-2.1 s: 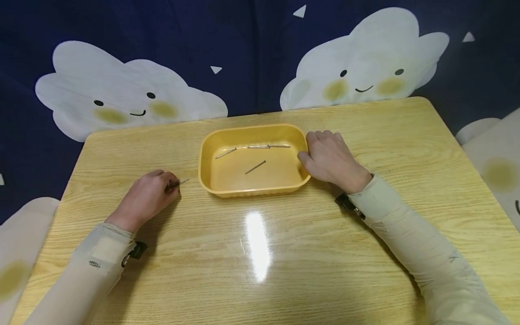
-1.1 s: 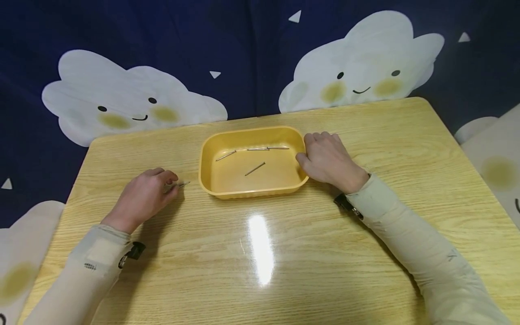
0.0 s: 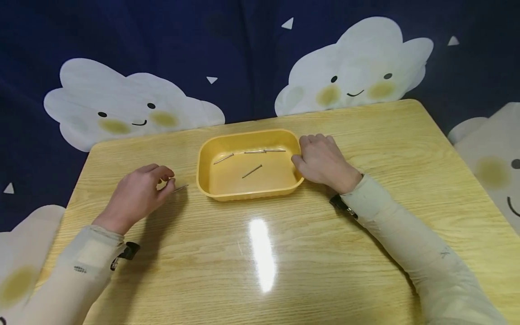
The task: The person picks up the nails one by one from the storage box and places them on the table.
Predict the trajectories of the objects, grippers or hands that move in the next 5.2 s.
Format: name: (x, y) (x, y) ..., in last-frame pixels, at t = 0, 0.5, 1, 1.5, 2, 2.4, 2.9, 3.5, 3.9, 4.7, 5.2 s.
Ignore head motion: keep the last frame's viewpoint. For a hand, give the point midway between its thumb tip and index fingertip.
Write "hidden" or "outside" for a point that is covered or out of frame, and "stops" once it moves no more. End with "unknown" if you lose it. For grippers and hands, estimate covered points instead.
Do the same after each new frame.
left hand: (176, 180) (180, 176) (186, 174) (194, 173) (200, 169) (207, 165) (227, 167) (245, 166) (256, 165) (260, 168) (260, 170)

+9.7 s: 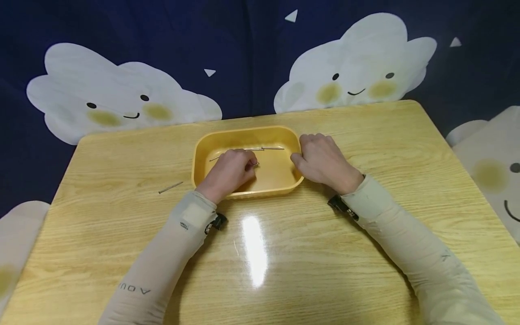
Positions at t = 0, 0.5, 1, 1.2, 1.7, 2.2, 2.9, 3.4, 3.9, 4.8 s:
thin metal nail: (253, 165) (253, 164) (252, 162) (250, 161) (243, 161) (238, 162) (237, 159) (233, 159) (228, 158) (219, 156)
left hand: (255, 168) (256, 165) (255, 163) (253, 163) (246, 162) (242, 163) (242, 161) (238, 160) (233, 158) (221, 158)

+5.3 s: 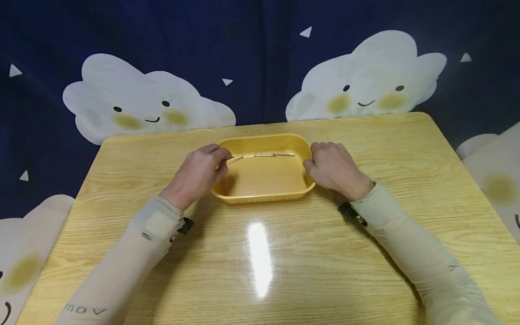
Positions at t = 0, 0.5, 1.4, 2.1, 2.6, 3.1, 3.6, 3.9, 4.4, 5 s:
thin metal nail: (227, 160) (220, 160) (209, 164) (202, 165) (196, 168) (191, 171) (190, 175) stops
left hand: (229, 161) (223, 162) (212, 163) (204, 166) (198, 168) (196, 173) (196, 177) stops

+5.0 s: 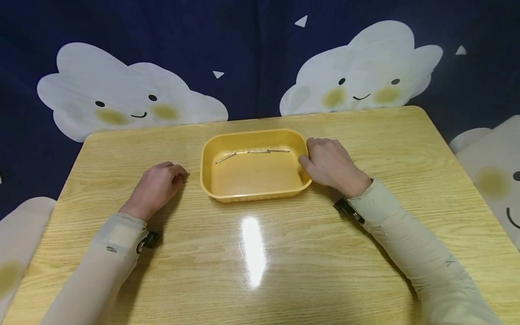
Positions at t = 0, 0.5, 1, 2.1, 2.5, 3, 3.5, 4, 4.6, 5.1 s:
left hand: (186, 175) (186, 176) (184, 177) (187, 171) (193, 167) (203, 162) (208, 161) (217, 159) (229, 160) (236, 161)

